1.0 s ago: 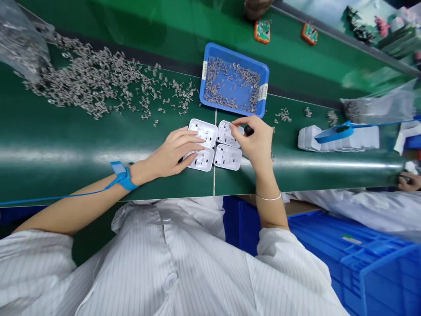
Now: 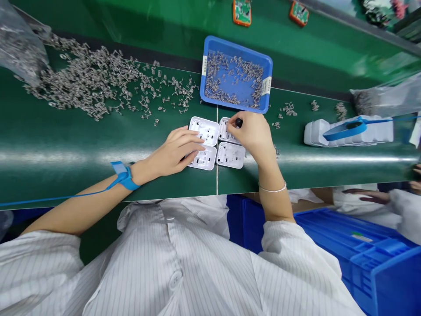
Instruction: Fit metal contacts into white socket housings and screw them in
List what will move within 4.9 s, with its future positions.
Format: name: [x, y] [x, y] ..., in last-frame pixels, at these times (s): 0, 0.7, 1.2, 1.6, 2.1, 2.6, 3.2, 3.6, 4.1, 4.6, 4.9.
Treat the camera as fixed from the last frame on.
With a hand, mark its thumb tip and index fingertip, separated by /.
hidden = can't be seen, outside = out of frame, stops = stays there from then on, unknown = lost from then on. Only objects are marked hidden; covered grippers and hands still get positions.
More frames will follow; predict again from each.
black-handled screwdriver: [239, 123] [239, 130] [271, 103] [263, 97] [261, 110] [215, 146] [216, 154] [244, 148] [240, 149] [239, 149] [235, 150]
small metal contact: hidden hidden hidden [249, 103] [238, 108] [195, 139] [195, 143] [226, 144] stops
left hand: [196, 153]/[204, 151] [196, 153]/[203, 150] [195, 152]/[204, 150] [194, 153]/[203, 151] [196, 148]/[206, 139] [196, 141]/[194, 136] [196, 144]/[193, 138] [190, 143]/[193, 129] [183, 137]/[187, 129] stops
right hand: [231, 126]/[229, 127] [232, 128]/[226, 126] [259, 103]/[256, 103] [252, 103]/[253, 106] [242, 108]/[242, 111] [197, 144]/[197, 141] [196, 147]/[197, 145] [229, 145]/[229, 144] [227, 149]/[226, 149] stops

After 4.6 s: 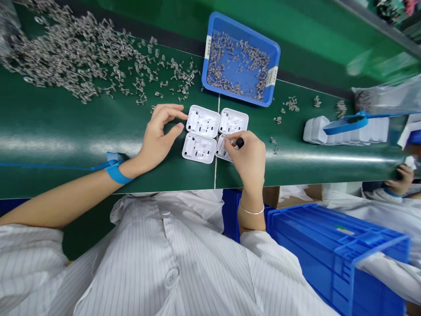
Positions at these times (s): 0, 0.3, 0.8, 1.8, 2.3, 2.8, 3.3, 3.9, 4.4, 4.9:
black-handled screwdriver: [240, 142] [236, 143] [239, 145] [228, 157] [235, 154] [276, 96] [273, 90] [234, 127] [219, 149] [228, 143]
small metal contact: hidden hidden hidden hidden hidden hidden [258, 96] [211, 113] [194, 129] [197, 132]
left hand: [183, 126]/[186, 119] [183, 127]/[187, 121] [183, 127]/[187, 121] [183, 127]/[188, 122] [184, 126]/[189, 125] [185, 126]/[190, 127] [188, 128]/[191, 130] [193, 130]/[198, 117] [197, 135]/[197, 132] [197, 131]/[198, 130]
right hand: [228, 141]/[227, 141] [227, 141]/[226, 142] [230, 141]/[228, 143] [228, 151]/[224, 140] [233, 149]/[226, 140] [268, 95]/[262, 93] [259, 94]/[259, 97] [216, 113]/[214, 114] [199, 135]/[191, 127] [201, 137]/[197, 128]

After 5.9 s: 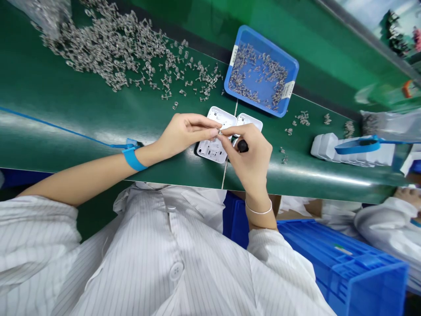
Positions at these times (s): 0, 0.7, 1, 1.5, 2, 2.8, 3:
black-handled screwdriver: [243, 146] [234, 112] [230, 113] [227, 115] [227, 125] [235, 139] [232, 140]
small metal contact: [220, 132] [217, 113] [217, 113] [215, 113] hidden hidden hidden
left hand: [222, 133]/[221, 127] [210, 119]/[212, 109] [206, 123]/[210, 113] [210, 122]/[210, 114] [208, 120]/[206, 112] [214, 132]/[213, 118] [212, 131]/[217, 117]
right hand: [221, 136]/[221, 135] [222, 113]/[220, 113] [221, 116]/[218, 114] [217, 116]/[216, 115] [223, 121]/[214, 116] [214, 134]/[213, 134] [216, 134]/[215, 134]

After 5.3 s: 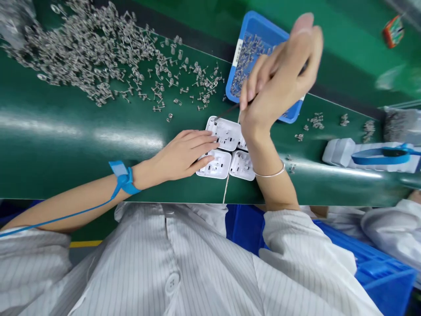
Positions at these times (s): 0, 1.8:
black-handled screwdriver: [253, 95] [249, 147]
right hand: [301, 32]/[273, 61] [314, 106]/[265, 92]

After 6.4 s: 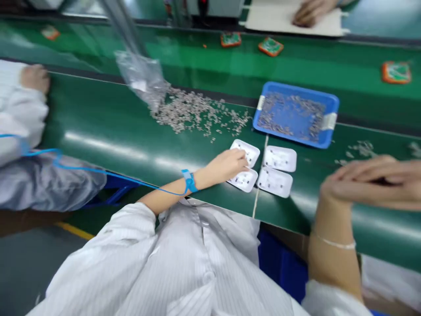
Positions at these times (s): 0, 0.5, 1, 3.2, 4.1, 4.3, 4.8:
black-handled screwdriver: hidden hidden [331, 177] hidden hidden hidden [319, 133]
white socket housing: [246, 153] [103, 115] [105, 92] hidden hidden hidden hidden
white socket housing: [243, 178] [113, 122] [91, 91] hidden hidden hidden hidden
white socket housing: hidden hidden hidden hidden [238, 149] [239, 151] [245, 161]
white socket housing: hidden hidden hidden outside [238, 172] [236, 179] [242, 182]
left hand: [248, 170]/[245, 167] [108, 96]/[110, 96] [129, 97]/[106, 77] [206, 155]/[217, 139] [235, 160]/[243, 135] [238, 160]/[246, 151] [243, 174]/[251, 168]

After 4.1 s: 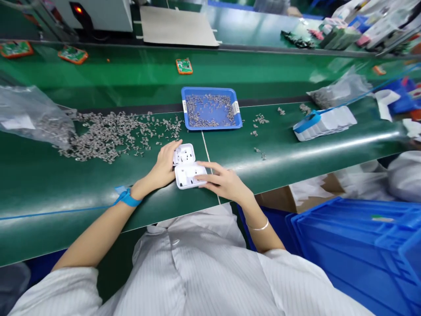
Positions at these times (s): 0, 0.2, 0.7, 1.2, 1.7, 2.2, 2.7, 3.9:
black-handled screwdriver: hidden hidden [233, 120] [213, 162] [209, 161] [203, 154] [195, 154] [220, 110]
white socket housing: [184, 154] [185, 156] [194, 162] stops
white socket housing: [191, 176] [193, 181] [199, 182] stops
left hand: [185, 165]/[182, 141] [186, 165]/[191, 154] [197, 175]/[201, 166] [190, 164]/[191, 157] [187, 160]/[185, 161] [189, 163]/[184, 148] [190, 166]/[188, 151] [187, 163]/[186, 149]
right hand: [201, 183]/[194, 178] [205, 191]/[197, 184] [226, 121]/[223, 120] [197, 158]/[194, 158] [189, 162]/[192, 160] [190, 158]/[189, 158] [189, 158]/[187, 159] [214, 114]/[213, 113]

